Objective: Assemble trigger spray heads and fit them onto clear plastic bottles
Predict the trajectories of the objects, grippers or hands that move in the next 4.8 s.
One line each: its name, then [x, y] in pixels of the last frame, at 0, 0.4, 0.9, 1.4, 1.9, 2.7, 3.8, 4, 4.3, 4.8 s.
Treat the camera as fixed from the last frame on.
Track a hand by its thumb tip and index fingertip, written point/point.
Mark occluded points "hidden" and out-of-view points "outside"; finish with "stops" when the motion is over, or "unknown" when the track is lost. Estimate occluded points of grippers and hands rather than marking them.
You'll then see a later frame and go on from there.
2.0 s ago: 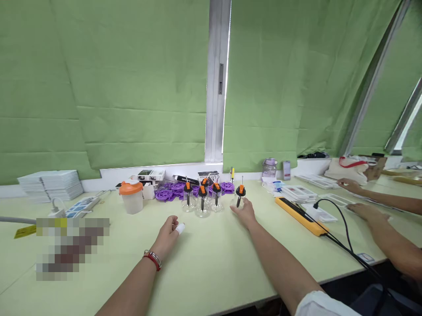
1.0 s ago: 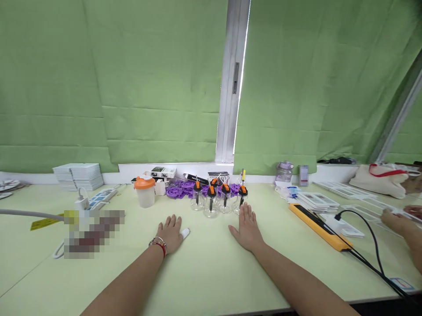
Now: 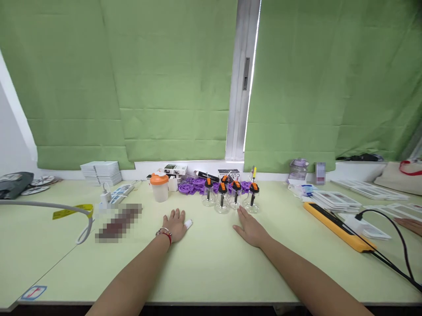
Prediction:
clear plastic bottle: [222, 205] [222, 205] [221, 207] [204, 226] [201, 241] [196, 241] [196, 240] [194, 239] [196, 240] [195, 228]
black spray head with orange trigger: [223, 187] [223, 187] [223, 190] [200, 201] [203, 213] [199, 215] [198, 215] [196, 215] [197, 216] [187, 208]
black plastic pump tube: [222, 201] [222, 201] [221, 204] [202, 221] [201, 235] [196, 235] [196, 233] [194, 231] [196, 232] [193, 224]
thin metal nozzle tube: hidden hidden hidden hidden [217, 210] [216, 217] [214, 215] [213, 213] [213, 215] [203, 202]
left hand: [190, 221]/[184, 212] [196, 219]/[191, 210] [199, 220]/[197, 209] [209, 213]/[203, 208] [210, 218]/[207, 213] [204, 217]/[202, 217] [203, 214]/[200, 217] [200, 213]/[199, 219] [202, 214]/[199, 217] [194, 208]/[191, 208]
right hand: [234, 225]/[238, 210] [221, 209]/[229, 198] [216, 211]/[226, 198] [221, 219]/[219, 216] [225, 202]/[227, 212] [221, 210]/[224, 216] [219, 213]/[221, 213] [218, 212]/[221, 211] [218, 210]/[220, 215] [218, 219]/[218, 221]

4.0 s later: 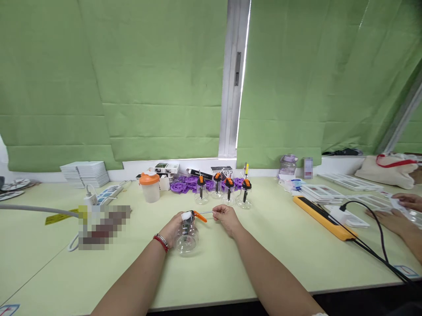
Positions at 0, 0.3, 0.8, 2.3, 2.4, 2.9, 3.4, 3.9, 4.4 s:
clear plastic bottle: [187, 240] [189, 241] [188, 228] [202, 218] [200, 219] [201, 215] [201, 215] [201, 219] [201, 215]
black spray head with orange trigger: [189, 215] [189, 216] [179, 208] [184, 216] [182, 216] stops
black plastic pump tube: [187, 232] [189, 233] [186, 225] [203, 219] [201, 218] [202, 214] [201, 215] [202, 219] [199, 214]
thin metal nozzle tube: [206, 212] [206, 215] [195, 202] [182, 196] [181, 197] stops
left hand: [193, 213]/[192, 219] [195, 214]/[192, 217] [186, 208]/[184, 209] [185, 205]/[185, 216] [184, 205]/[184, 217] [182, 204]/[183, 216] [182, 205]/[183, 217] [183, 205]/[183, 216] [182, 207]/[182, 219]
right hand: [212, 211]/[214, 210] [211, 209]/[214, 213] [211, 218]/[212, 220] [204, 226]/[205, 207] [206, 234]/[202, 207] [209, 227]/[209, 199] [213, 208]/[211, 201] [210, 212]/[207, 207] [215, 225]/[202, 210]

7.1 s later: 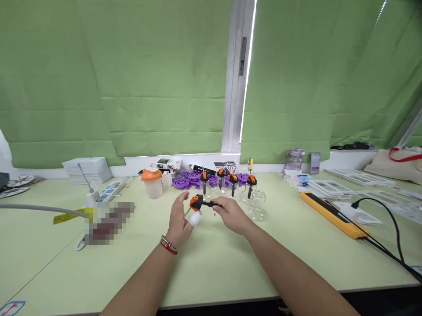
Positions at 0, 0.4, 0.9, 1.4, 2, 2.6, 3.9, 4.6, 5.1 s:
black spray head with orange trigger: [196, 203] [199, 212] stops
black plastic pump tube: [212, 204] [211, 214] stops
thin metal nozzle tube: [188, 212] [189, 237] [191, 240] stops
left hand: [196, 212]/[188, 193] [204, 214]/[199, 209] [204, 217]/[202, 212] [206, 218]/[202, 217] stops
right hand: [215, 207]/[210, 210] [213, 215]/[214, 211] stops

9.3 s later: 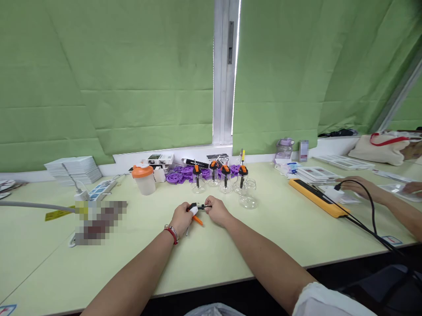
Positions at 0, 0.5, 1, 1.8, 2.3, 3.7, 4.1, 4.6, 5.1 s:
black spray head with orange trigger: [193, 207] [186, 209] [178, 207] stops
black plastic pump tube: [206, 206] [206, 208] [214, 206] [225, 203] [226, 201] [224, 201] stops
thin metal nozzle tube: [187, 231] [182, 231] [176, 229] [176, 226] stops
left hand: [197, 210]/[194, 211] [192, 211]/[187, 213] [181, 207]/[176, 211] [197, 213]/[198, 209] [211, 210]/[212, 211] [205, 206]/[208, 206] [209, 203]/[212, 202] [214, 213]/[222, 206] [213, 214]/[220, 208]
right hand: [207, 210]/[205, 207] [206, 211]/[204, 210] [213, 211]/[213, 210] [218, 208]/[218, 205] [218, 208]/[218, 205] [217, 205]/[215, 198] [217, 203]/[212, 204] [218, 201]/[215, 198] [218, 199]/[215, 196]

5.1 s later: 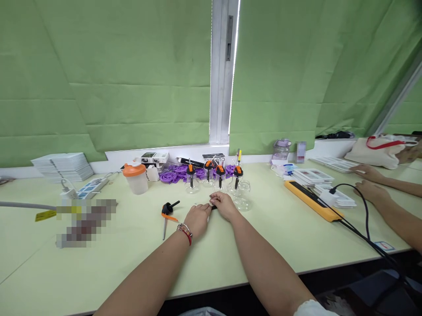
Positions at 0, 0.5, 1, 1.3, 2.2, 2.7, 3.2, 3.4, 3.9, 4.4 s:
black spray head with orange trigger: [167, 209] [167, 209] [167, 209] [172, 209] [185, 208] [187, 214] [190, 224] [185, 217] [166, 201] [174, 201]
thin metal nozzle tube: [164, 229] [164, 229] [164, 229] hidden hidden hidden [199, 211] [200, 202] hidden hidden
left hand: [205, 216]/[213, 210] [204, 216]/[212, 210] [201, 211]/[210, 204] [178, 197]/[179, 191] [185, 214]/[186, 207] [189, 220]/[190, 213] [191, 230]/[198, 223] [183, 222]/[191, 215] [165, 206]/[169, 198] [177, 206]/[178, 199]
right hand: [212, 200]/[209, 197] [213, 202]/[208, 204] [213, 202]/[209, 205] [214, 200]/[211, 203] [196, 213]/[195, 219] [194, 217]/[196, 218] [197, 209]/[201, 218] [208, 195]/[206, 203] [190, 217]/[187, 218] [187, 204]/[189, 215]

